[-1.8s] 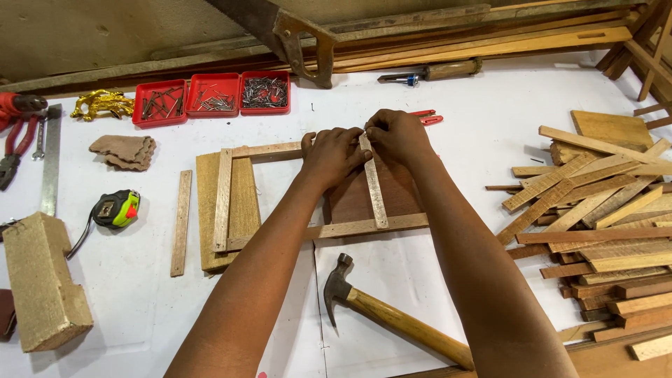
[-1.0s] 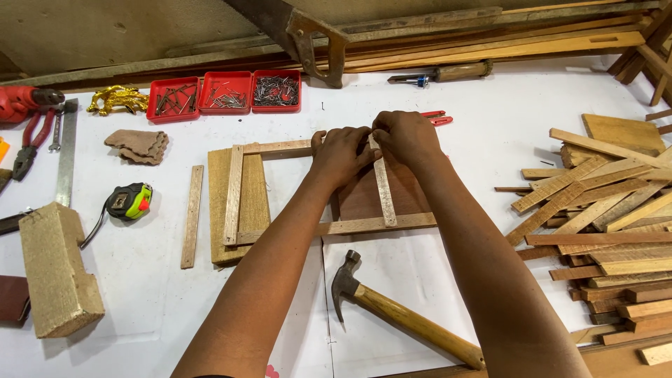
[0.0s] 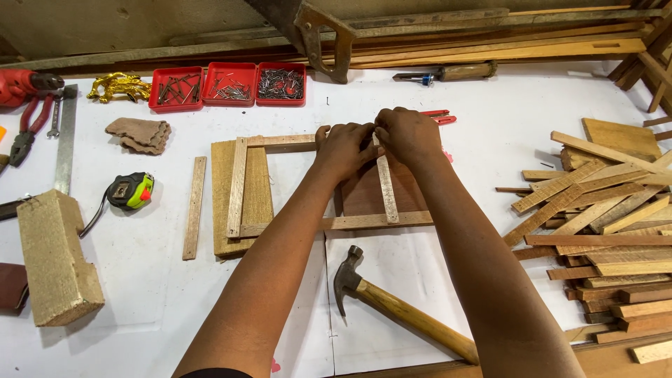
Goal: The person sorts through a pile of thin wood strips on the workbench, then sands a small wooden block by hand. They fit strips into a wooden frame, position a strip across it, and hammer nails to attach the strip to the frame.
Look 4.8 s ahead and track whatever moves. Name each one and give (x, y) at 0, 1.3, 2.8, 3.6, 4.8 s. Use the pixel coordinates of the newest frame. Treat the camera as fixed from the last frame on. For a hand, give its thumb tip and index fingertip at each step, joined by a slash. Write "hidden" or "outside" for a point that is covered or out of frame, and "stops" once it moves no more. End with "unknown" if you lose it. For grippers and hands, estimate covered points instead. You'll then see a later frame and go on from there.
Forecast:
claw hammer with wooden handle: (394, 306) (394, 306) (404, 270) (410, 132) (399, 135)
left hand: (386, 150)/(374, 128) (380, 201)/(383, 188) (362, 264)/(374, 245) (377, 147)/(366, 116) (383, 147)/(368, 124)
right hand: (376, 128)/(380, 124) (388, 198)/(391, 186) (380, 283)/(392, 265) (407, 133)/(411, 114) (395, 139)/(392, 112)

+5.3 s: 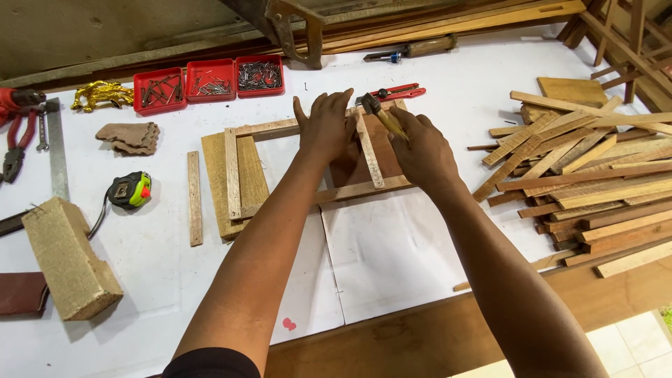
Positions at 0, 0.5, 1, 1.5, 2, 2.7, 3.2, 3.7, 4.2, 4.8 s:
claw hammer with wooden handle: (399, 130) (364, 209) (352, 231) stops
left hand: (356, 117)/(349, 90) (334, 207)/(320, 158) (320, 250)/(309, 232) (376, 191)/(369, 172) (381, 183)/(373, 175) (380, 184)/(374, 176) (313, 164)/(305, 154) (253, 70)/(255, 70) (259, 70)/(257, 68) (250, 66)/(251, 66)
right hand: (393, 133)/(395, 106) (359, 221)/(354, 198) (350, 243)/(338, 227) (396, 178)/(396, 166) (390, 180)/(391, 173) (390, 183)/(392, 173) (323, 164)/(322, 149) (275, 70)/(271, 65) (272, 70)/(277, 68) (265, 66)/(264, 59)

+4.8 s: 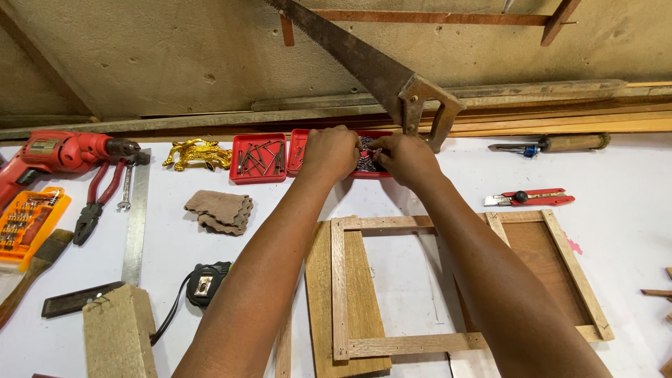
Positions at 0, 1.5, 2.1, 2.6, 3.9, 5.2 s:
left hand: (355, 150)/(354, 148) (362, 158)/(361, 150) (402, 170)/(392, 167) (560, 358)/(547, 324) (554, 362)/(536, 343) outside
right hand: (374, 154)/(374, 145) (369, 152)/(372, 151) (407, 163)/(402, 161) (579, 319)/(576, 308) (557, 349)/(552, 334) outside

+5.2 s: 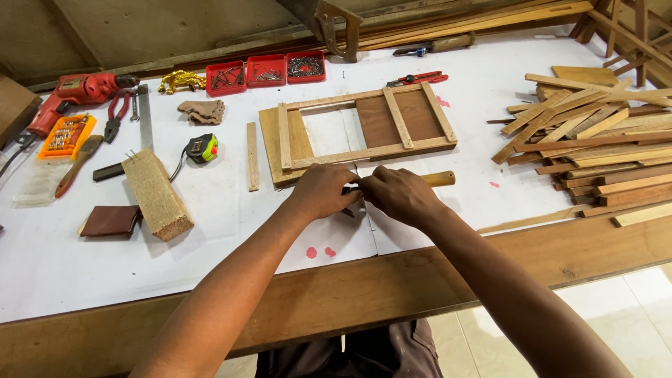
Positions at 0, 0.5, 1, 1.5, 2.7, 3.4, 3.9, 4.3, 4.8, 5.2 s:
claw hammer with wooden handle: (386, 185) (467, 133) (463, 148) (462, 134) (453, 135) (399, 187) (367, 203) stops
left hand: (362, 197)/(357, 185) (402, 151)/(399, 131) (408, 153)/(404, 143) (407, 152)/(404, 143) (407, 151)/(404, 142) (366, 181)/(361, 165) (325, 174)/(322, 159) (296, 188)/(290, 154) (274, 150)/(261, 135) (279, 132)/(276, 141)
right hand: (367, 196)/(365, 184) (457, 130)/(454, 112) (455, 139)/(449, 130) (452, 127)/(445, 114) (448, 127)/(439, 111) (389, 190)/(385, 177) (361, 176)/(360, 164) (327, 170)/(326, 151) (293, 175)/(292, 158) (290, 171)/(288, 168)

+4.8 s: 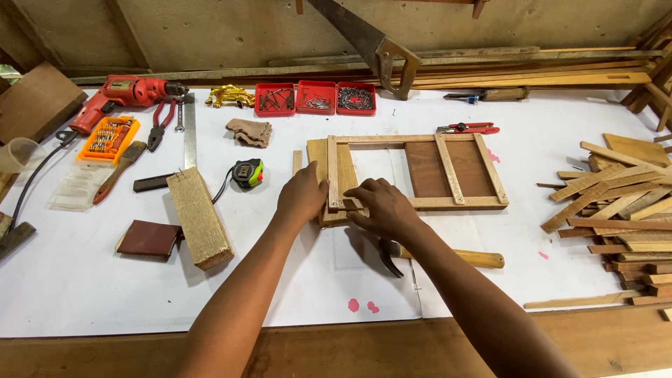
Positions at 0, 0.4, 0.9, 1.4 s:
flat yellowish wooden board: (334, 181) (343, 177) (361, 174) (357, 178)
left hand: (327, 182)/(312, 163) (334, 163)/(324, 170) (350, 161)/(326, 146) (329, 175)/(320, 149)
right hand: (351, 214)/(350, 196) (348, 209)/(345, 206) (350, 215)/(342, 207) (361, 199)/(362, 184)

